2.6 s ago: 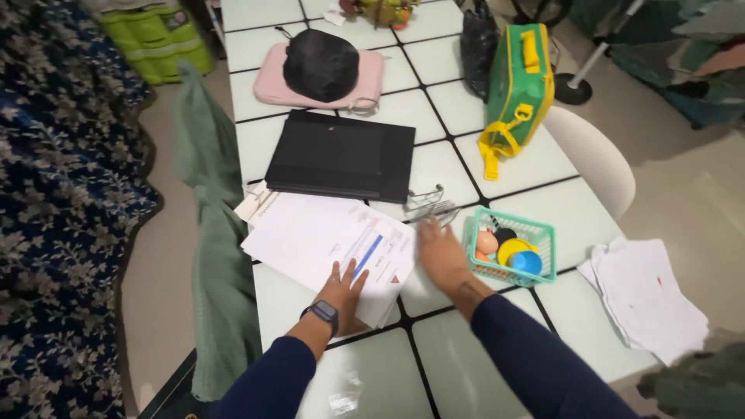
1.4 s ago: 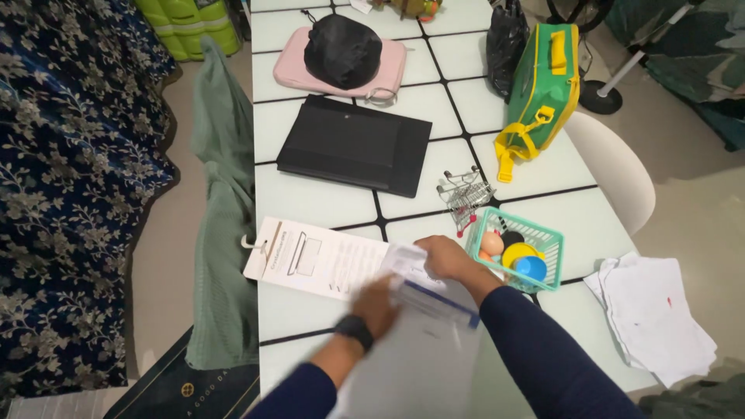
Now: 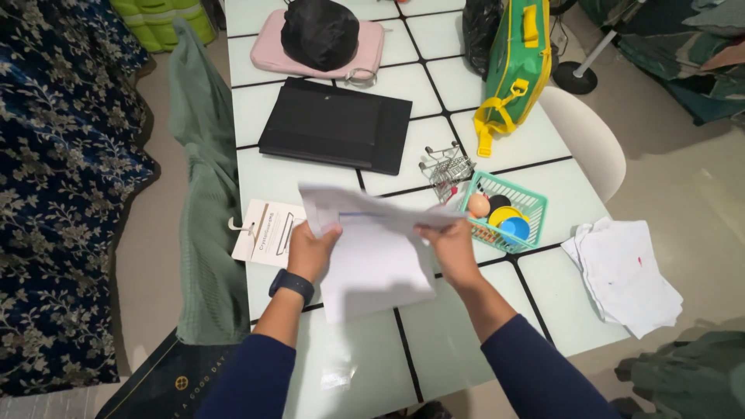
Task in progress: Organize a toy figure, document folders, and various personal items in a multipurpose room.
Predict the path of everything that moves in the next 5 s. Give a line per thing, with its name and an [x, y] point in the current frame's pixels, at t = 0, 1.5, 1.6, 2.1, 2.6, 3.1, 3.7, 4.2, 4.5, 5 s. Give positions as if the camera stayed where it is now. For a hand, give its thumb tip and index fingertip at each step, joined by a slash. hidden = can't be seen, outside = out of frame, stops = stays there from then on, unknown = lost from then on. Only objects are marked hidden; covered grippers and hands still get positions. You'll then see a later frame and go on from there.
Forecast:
stack of white printed papers: [378, 239] [393, 224] [404, 215] [436, 243] [403, 264] [432, 281] [452, 298] [407, 304] [408, 308] [452, 300]
flat white package with hook: [277, 234] [277, 234] [277, 234] [314, 249] [338, 311] [346, 302] [343, 310] [349, 318] [354, 321] [402, 315]
left hand: [342, 227]/[339, 220] [347, 251]/[345, 247] [337, 257]/[329, 244] [301, 255]/[244, 227] [353, 285]/[337, 241] [356, 294]/[316, 255] [324, 273]/[315, 268] [335, 295]/[312, 277] [346, 314]/[307, 276] [425, 292]/[405, 246]
right hand: [419, 225]/[422, 214] [420, 245]/[426, 229] [423, 245]/[429, 232] [467, 255]/[473, 253] [430, 255]/[435, 245] [455, 269]/[461, 252] [475, 286]/[481, 266] [413, 312]/[417, 295] [409, 316]/[416, 293] [467, 308]/[501, 263]

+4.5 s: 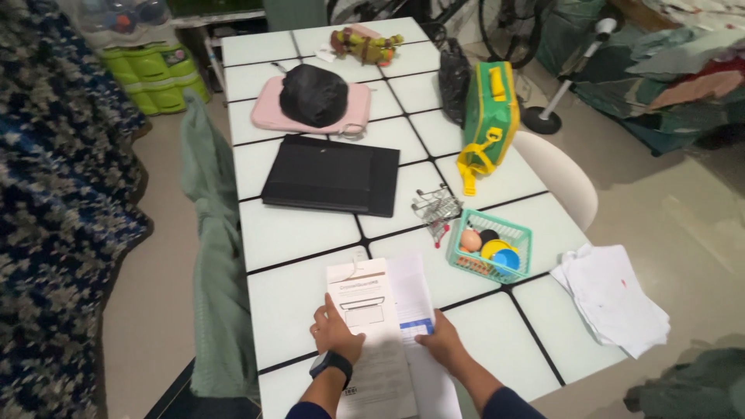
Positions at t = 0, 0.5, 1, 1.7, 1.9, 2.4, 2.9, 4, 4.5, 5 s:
stack of white printed papers: [417, 328] [529, 229] stops
flat white package with hook: [370, 335] [513, 241] stops
left hand: [359, 332]/[322, 296] [435, 307]/[416, 265] [608, 272]/[622, 225] outside outside outside outside outside outside outside
right hand: [418, 336]/[423, 315] [475, 319]/[503, 276] [664, 303]/[717, 271] outside outside outside outside outside outside outside

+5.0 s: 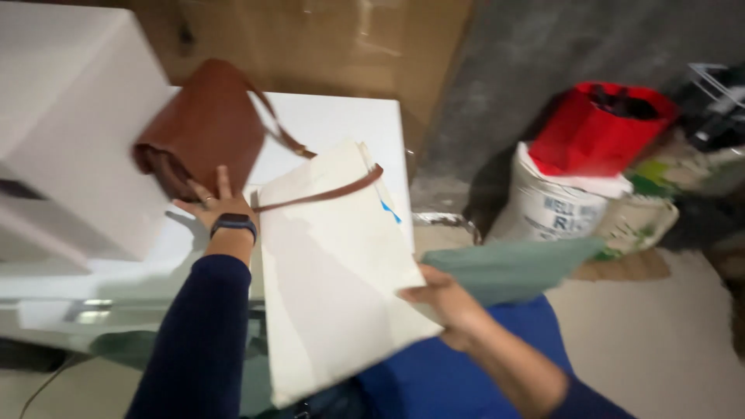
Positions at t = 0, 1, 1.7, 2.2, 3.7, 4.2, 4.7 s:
cream document folder: [338, 274] [555, 384] outside outside outside outside outside
time card with orange and blue stripes: [390, 212] outside hidden hidden outside outside outside
left hand: [248, 216]/[237, 191] [546, 325]/[550, 310] outside outside outside outside outside
right hand: [399, 297]/[390, 270] outside outside outside outside outside outside

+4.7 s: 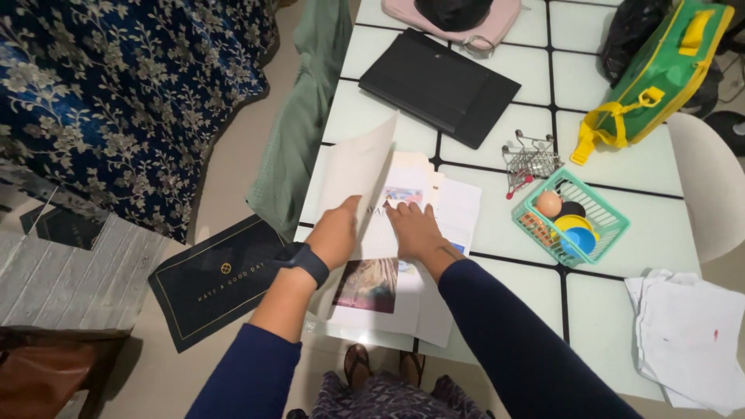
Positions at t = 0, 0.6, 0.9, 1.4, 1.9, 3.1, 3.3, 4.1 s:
stack of white printed papers: [460, 227] [460, 227] [460, 227] [460, 227] [460, 227] [460, 227] [460, 227] [433, 231]
cream document folder: [355, 227] [355, 235] [363, 236] [363, 236] [363, 236] [369, 237] [357, 233] [342, 217]
time card with orange and blue stripes: [380, 233] [432, 219] [416, 214] [418, 237] [409, 232] [447, 234] [460, 241] [481, 262]
left hand: [348, 222]/[360, 196] [384, 238]/[384, 217] [401, 228]/[401, 215] [389, 228]/[391, 216] [388, 229]/[386, 214] [409, 300]/[383, 255] [379, 271]/[373, 261] [321, 241]/[329, 229]
right hand: [402, 255]/[390, 206] [437, 224]/[439, 208] [429, 218]/[420, 207] [429, 233]/[425, 231] [426, 230]/[422, 225] [461, 235]/[459, 233] [475, 242]/[478, 238] [413, 249]/[416, 245]

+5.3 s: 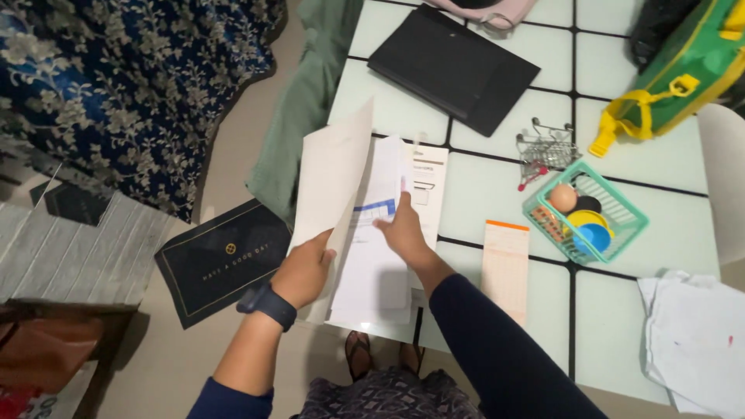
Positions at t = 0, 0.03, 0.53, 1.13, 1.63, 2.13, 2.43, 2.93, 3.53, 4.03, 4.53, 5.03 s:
stack of white printed papers: [375, 239] [370, 236] [336, 332] [336, 332] [336, 332] [336, 332] [336, 332] [336, 332] [336, 332] [336, 332] [336, 332] hidden
flat white package with hook: [427, 204] [427, 204] [417, 201] [452, 221] [356, 232] [320, 306] [320, 306] [320, 306] [320, 306] [320, 306] [320, 306] hidden
cream document folder: [332, 215] [333, 214] [327, 214] [315, 224] [333, 219] [316, 223] [319, 228] [302, 245] [286, 246] [289, 248] [304, 245] [347, 253]
time card with orange and blue stripes: [505, 270] [505, 270] [505, 270] [505, 270] [505, 270] [477, 269] [458, 278] [349, 246] [335, 221] [372, 182] [350, 231] hidden
left hand: [333, 251]/[335, 230] [333, 250]/[335, 230] [335, 249]/[339, 230] [317, 259]/[322, 235] [324, 250]/[330, 224] [337, 260]/[330, 223] [338, 250]/[329, 214] [310, 245]/[309, 201] [274, 239]/[280, 201] [276, 244]/[281, 209] [295, 236]/[291, 206] [342, 262]/[321, 231]
right hand: [376, 220]/[396, 195] [378, 218]/[397, 198] [413, 208]/[417, 202] [482, 205]/[489, 195] [371, 224]/[389, 197] [461, 258]/[519, 238] [460, 262]/[487, 257] [363, 220]/[369, 209] [354, 206]/[360, 194] [392, 168]/[395, 157] [365, 214]/[372, 211] [396, 220]/[398, 218]

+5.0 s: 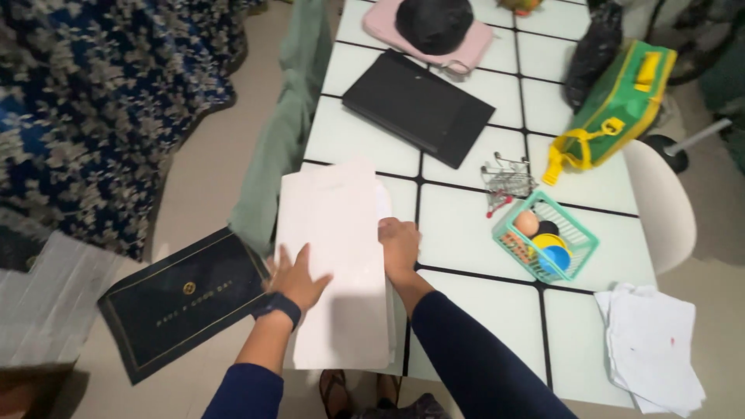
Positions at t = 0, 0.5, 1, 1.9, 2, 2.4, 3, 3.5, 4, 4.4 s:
cream document folder: [335, 265] [342, 275] [377, 273] [413, 248] stops
black tablet in folio case: [407, 104] [407, 104] [407, 104] [407, 104] [505, 74] [524, 63] [497, 83] [566, 109] [532, 207] [483, 228]
left hand: [334, 271]/[311, 243] [344, 298]/[304, 252] [347, 278]/[337, 281] [432, 266]/[415, 205] [433, 265]/[416, 205] [435, 270]/[418, 211] [437, 268]/[418, 211] [436, 268]/[418, 212] [411, 232]/[410, 221] [407, 237]/[400, 236]
right hand: [382, 229]/[382, 228] [384, 257]/[402, 252] [414, 277]/[434, 264] [452, 179]/[470, 164] [449, 167]/[473, 153] [456, 143]/[481, 152] [458, 170]/[459, 168] [503, 229]/[508, 209] [491, 295]/[494, 279] [522, 253]/[535, 246]

